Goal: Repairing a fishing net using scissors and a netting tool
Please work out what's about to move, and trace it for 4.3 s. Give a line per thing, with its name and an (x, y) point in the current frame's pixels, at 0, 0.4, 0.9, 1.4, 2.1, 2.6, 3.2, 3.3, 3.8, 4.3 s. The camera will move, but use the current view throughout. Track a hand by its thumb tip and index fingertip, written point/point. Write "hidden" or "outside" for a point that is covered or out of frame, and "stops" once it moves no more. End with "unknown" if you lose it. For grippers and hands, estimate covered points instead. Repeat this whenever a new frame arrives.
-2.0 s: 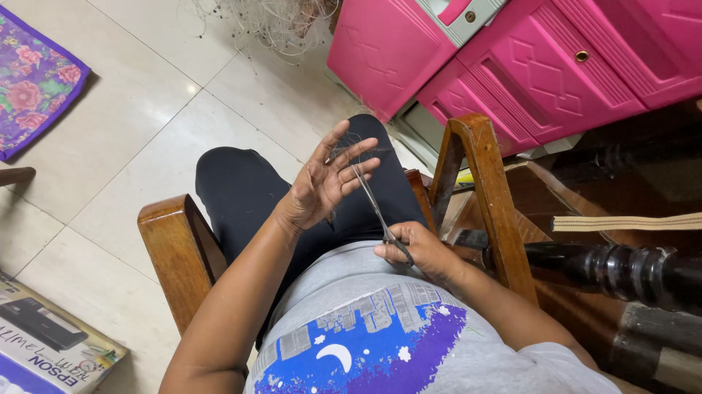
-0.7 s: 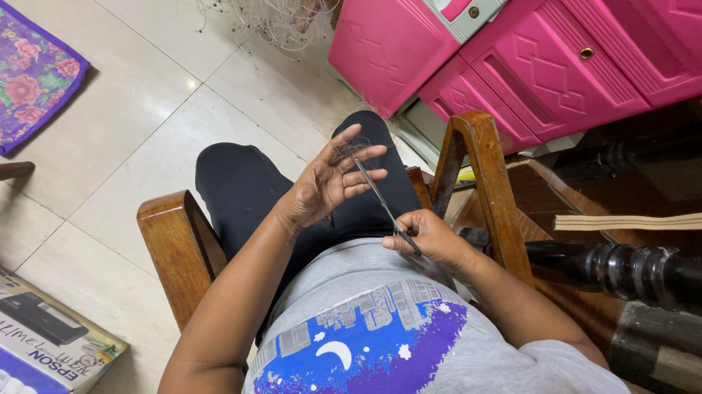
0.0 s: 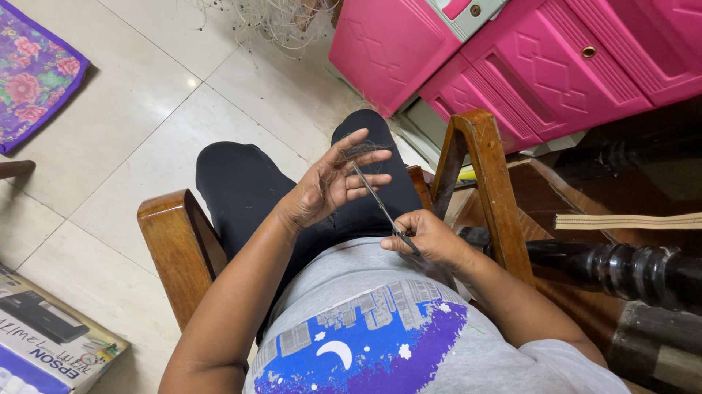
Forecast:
black-handled metal scissors: (387, 213) (390, 215) (393, 216) (391, 214) (398, 214) (396, 212) (414, 208) (442, 163) (453, 113) (453, 129)
piece of thin clear fishing net: (350, 156) (351, 157) (352, 158) (351, 162) (352, 168) (353, 168) (354, 168) (357, 169) (372, 180) (378, 175)
left hand: (297, 207)/(365, 131) (298, 208)/(364, 132) (306, 216)/(369, 135) (308, 220)/(373, 140) (314, 228)/(383, 151) (315, 228)/(384, 152) (317, 229)/(384, 155) (318, 231)/(386, 156) (332, 242)/(391, 185) (370, 232)/(389, 156)
right hand: (381, 248)/(399, 251) (386, 253)/(403, 253) (391, 253)/(406, 255) (387, 252)/(407, 253) (397, 250)/(414, 246) (398, 247)/(416, 243) (405, 241)/(414, 236) (414, 202)/(416, 196) (426, 157)/(424, 165) (417, 171)/(429, 173)

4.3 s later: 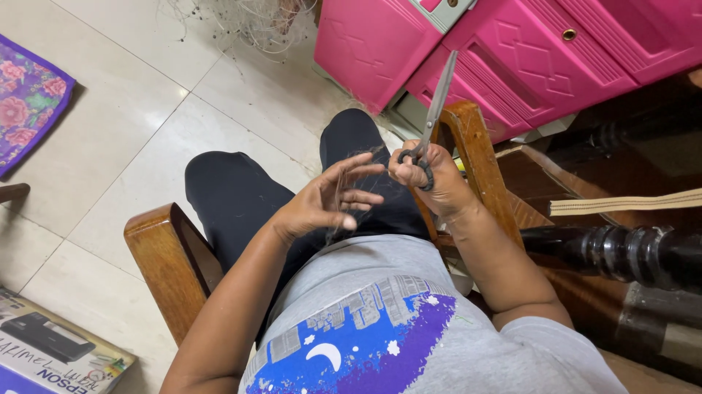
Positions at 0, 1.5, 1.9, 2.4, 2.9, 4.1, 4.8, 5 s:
black-handled metal scissors: (431, 123) (455, 161) (432, 158) (437, 177) (371, 210) (355, 212) stops
piece of thin clear fishing net: (360, 175) (366, 179) (353, 177) (333, 174) (320, 163) stops
left hand: (355, 232)/(370, 155) (279, 202)/(312, 175) (266, 206)/(317, 170) (263, 204)/(310, 166) (251, 186)/(295, 151) (244, 185)/(292, 151) (242, 187)/(296, 155) (242, 189)/(296, 156)
right hand: (398, 168)/(412, 168) (410, 193)/(419, 201) (398, 192)/(402, 201) (409, 214)/(412, 217) (383, 239)/(386, 265) (367, 239)/(385, 262) (361, 243)/(378, 261) (361, 243)/(379, 261)

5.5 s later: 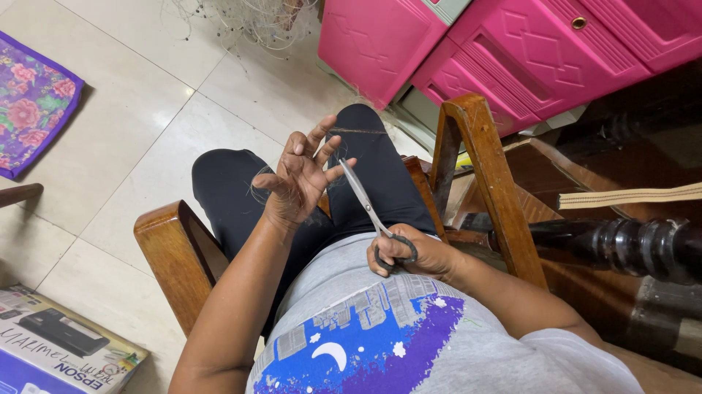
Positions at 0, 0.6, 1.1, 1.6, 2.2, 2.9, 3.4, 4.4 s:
black-handled metal scissors: (370, 209) (373, 205) (370, 206) (379, 201) (372, 204) (370, 210) (370, 210) (429, 123)
piece of thin clear fishing net: (328, 156) (329, 158) (329, 158) (331, 157) (330, 158) (330, 160) (330, 160) (364, 166)
left hand: (250, 185)/(298, 151) (259, 190)/(304, 157) (256, 189)/(303, 156) (259, 186)/(305, 156) (259, 188)/(305, 158) (264, 188)/(308, 159) (266, 189)/(308, 159) (284, 186)/(334, 166)
right hand: (378, 239)/(392, 262) (387, 228)/(398, 260) (384, 231)/(398, 258) (379, 235)/(395, 251) (371, 242)/(391, 255) (368, 251)/(388, 258) (368, 251)/(386, 260) (384, 165)/(401, 164)

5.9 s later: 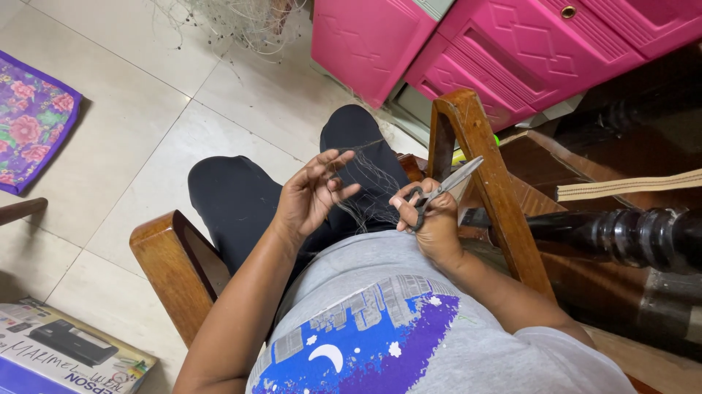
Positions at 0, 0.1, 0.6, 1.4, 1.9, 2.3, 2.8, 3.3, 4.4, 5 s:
black-handled metal scissors: (440, 190) (440, 192) (432, 207) (448, 197) (440, 203) (442, 181) (437, 168) (450, 160) (401, 216) (401, 210)
piece of thin clear fishing net: (367, 184) (365, 184) (376, 200) (369, 187) (369, 193) (364, 187) (359, 180) (356, 180) (338, 165) (334, 165)
left hand: (323, 165)/(336, 154) (331, 174)/(329, 160) (325, 161)/(329, 148) (334, 183)/(331, 172) (326, 178)/(360, 183) (314, 191)/(359, 152) (309, 185)/(355, 146) (306, 181)/(350, 143) (290, 165)/(331, 131) (281, 154)/(329, 120)
right hand: (395, 198)/(412, 205) (392, 200)/(410, 207) (386, 213)/(404, 218) (397, 199)/(415, 207) (389, 209)/(408, 216) (387, 206)/(405, 210) (388, 199)/(404, 202) (401, 188)/(417, 188) (398, 264)/(408, 262) (402, 254)/(406, 261)

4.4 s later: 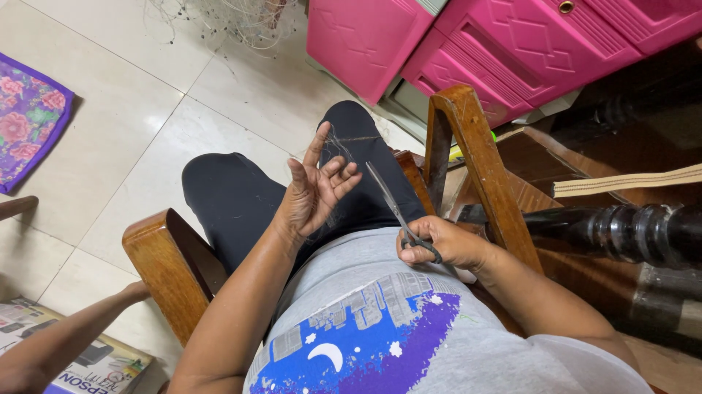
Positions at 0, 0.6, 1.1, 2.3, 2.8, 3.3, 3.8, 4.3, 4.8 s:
black-handled metal scissors: (398, 213) (398, 207) (396, 209) (381, 209) (379, 209) (391, 212) (391, 210) stops
piece of thin clear fishing net: (335, 162) (331, 162) (333, 162) (334, 162) (334, 163) (338, 166) (340, 167) (342, 168) (349, 169)
left hand: (286, 162)/(327, 127) (277, 151)/(325, 117) (283, 157)/(333, 124) (283, 158)/(334, 126) (282, 157)/(333, 125) (289, 162)/(338, 129) (294, 164)/(343, 131) (297, 166)/(344, 130) (312, 174)/(354, 137)
right hand: (395, 262)/(405, 260) (399, 251)/(403, 259) (410, 250)/(413, 263) (398, 243)/(414, 260) (393, 244)/(412, 261) (393, 251)/(412, 256) (392, 251)/(411, 260) (392, 249)/(408, 257) (396, 246)/(413, 252)

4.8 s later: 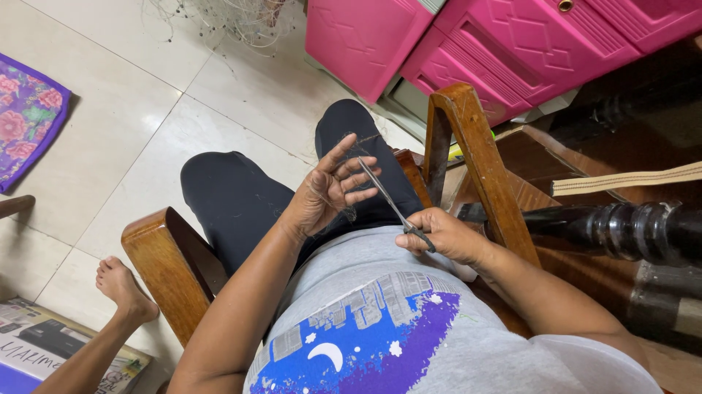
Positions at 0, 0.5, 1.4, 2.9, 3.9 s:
left hand: (311, 173)/(353, 137) (311, 173)/(355, 137) (312, 174)/(357, 140) (317, 179)/(363, 142) (334, 191)/(374, 153)

